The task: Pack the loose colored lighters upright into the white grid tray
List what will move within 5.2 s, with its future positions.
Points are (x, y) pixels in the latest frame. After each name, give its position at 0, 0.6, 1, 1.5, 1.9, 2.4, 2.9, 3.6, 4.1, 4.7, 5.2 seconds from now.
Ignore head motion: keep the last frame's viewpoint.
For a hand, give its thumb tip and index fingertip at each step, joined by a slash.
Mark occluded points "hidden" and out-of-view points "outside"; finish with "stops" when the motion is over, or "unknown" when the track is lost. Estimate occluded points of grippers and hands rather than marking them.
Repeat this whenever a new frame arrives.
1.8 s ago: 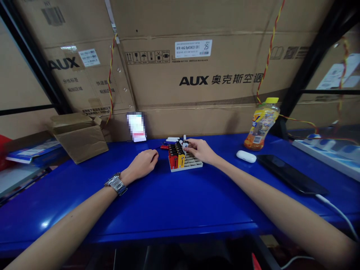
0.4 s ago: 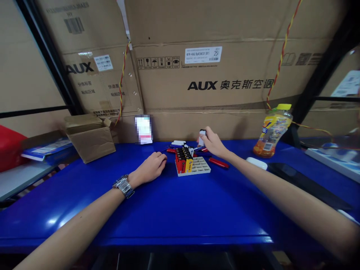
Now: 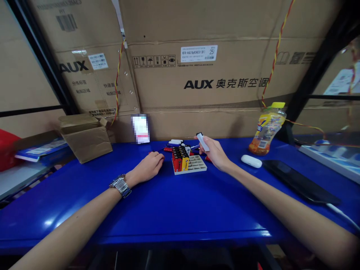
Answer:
white lighter: (203, 143) (203, 147) (206, 148) (205, 149) (199, 146) (192, 153) (189, 152) stops
white lighter: (176, 141) (176, 141) (176, 141) (176, 141) (176, 141) (176, 141) (176, 141) (176, 141) (176, 141) (187, 134) (195, 153)
right hand: (204, 136)/(195, 139) (198, 147)/(195, 140) (197, 146)/(200, 144) (197, 146)/(201, 146) (196, 143)/(196, 141) (189, 152)/(187, 147) (190, 153)/(189, 147) (196, 144)/(194, 141) (180, 139)/(179, 141) (191, 133)/(191, 132) (195, 150)/(197, 154)

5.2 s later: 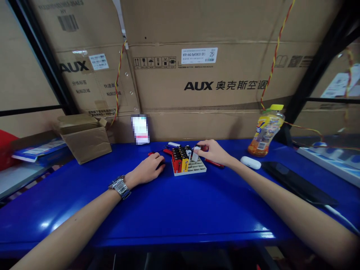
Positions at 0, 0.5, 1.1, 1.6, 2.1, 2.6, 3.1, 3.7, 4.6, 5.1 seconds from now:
white lighter: (195, 154) (204, 142) (203, 144) (206, 144) (205, 145) (192, 155) stops
white lighter: hidden hidden hidden hidden hidden hidden hidden hidden (185, 144) (200, 141)
right hand: (195, 150)/(197, 154) (200, 142)/(197, 139) (197, 145)/(196, 137) (200, 144)/(200, 139) (199, 145)/(200, 140) (192, 149)/(190, 147) (193, 150)/(191, 145) (188, 149)/(191, 149) (186, 146)/(188, 146) (198, 140)/(198, 133)

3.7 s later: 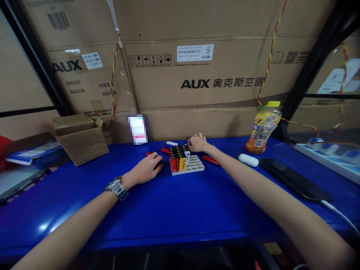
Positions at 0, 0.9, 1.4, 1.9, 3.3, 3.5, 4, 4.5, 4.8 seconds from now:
white lighter: hidden (182, 142) (197, 140) hidden (196, 144) (193, 153) (189, 159) stops
right hand: (186, 147)/(189, 148) (184, 144)/(185, 145) (195, 139)/(195, 132) unknown

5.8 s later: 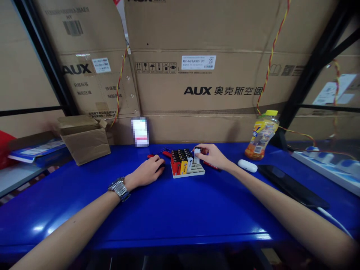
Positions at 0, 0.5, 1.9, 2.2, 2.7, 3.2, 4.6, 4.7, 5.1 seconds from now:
white lighter: (197, 155) (204, 148) (206, 148) (205, 149) (200, 148) (193, 169) stops
red lighter: (211, 165) (211, 165) (211, 165) (211, 165) (211, 165) hidden (209, 159) (206, 155) (201, 157)
right hand: (196, 154)/(192, 154) (200, 140)/(199, 144) (198, 147)/(204, 144) (197, 147)/(204, 146) (198, 147)/(195, 145) (191, 160)/(193, 160) (210, 163)/(204, 160) (205, 158)/(199, 155) (197, 156)/(198, 153)

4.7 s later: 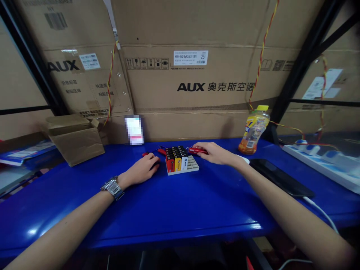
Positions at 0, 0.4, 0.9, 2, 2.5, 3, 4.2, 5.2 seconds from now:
red lighter: (197, 151) (193, 152) (200, 143) (204, 148) (191, 148) (187, 147) hidden hidden
right hand: (199, 154)/(193, 151) (190, 152)/(191, 149) (196, 140)/(198, 141) (204, 137)/(202, 148) (189, 143)/(188, 147) (185, 149)/(182, 146) (199, 145)/(200, 144) (193, 140)/(202, 151)

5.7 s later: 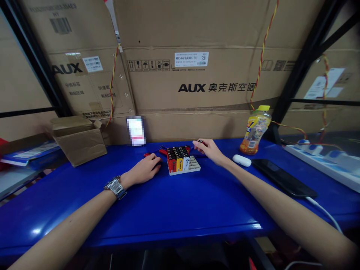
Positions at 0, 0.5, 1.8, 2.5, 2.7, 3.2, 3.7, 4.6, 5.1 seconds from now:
red lighter: (201, 143) (202, 141) (206, 145) (190, 150) (190, 153) hidden hidden hidden hidden
red lighter: (146, 155) (146, 155) (146, 155) (146, 155) (146, 155) (156, 159) (168, 149) (206, 143) (207, 142)
left hand: (160, 165)/(162, 164) (160, 165)/(162, 164) (160, 165)/(163, 163) (160, 165)/(162, 164) (159, 163)/(161, 162) (152, 160)/(156, 157) (161, 152)/(166, 150) (160, 161)/(165, 160) (163, 163)/(164, 162)
right hand: (194, 141)/(195, 150) (193, 143)/(199, 145) (205, 134)/(205, 147) (189, 149)/(188, 147) (189, 150)/(189, 146) (192, 148)/(191, 146) (182, 155)/(178, 147) (206, 132)/(202, 142) (209, 132)/(207, 143)

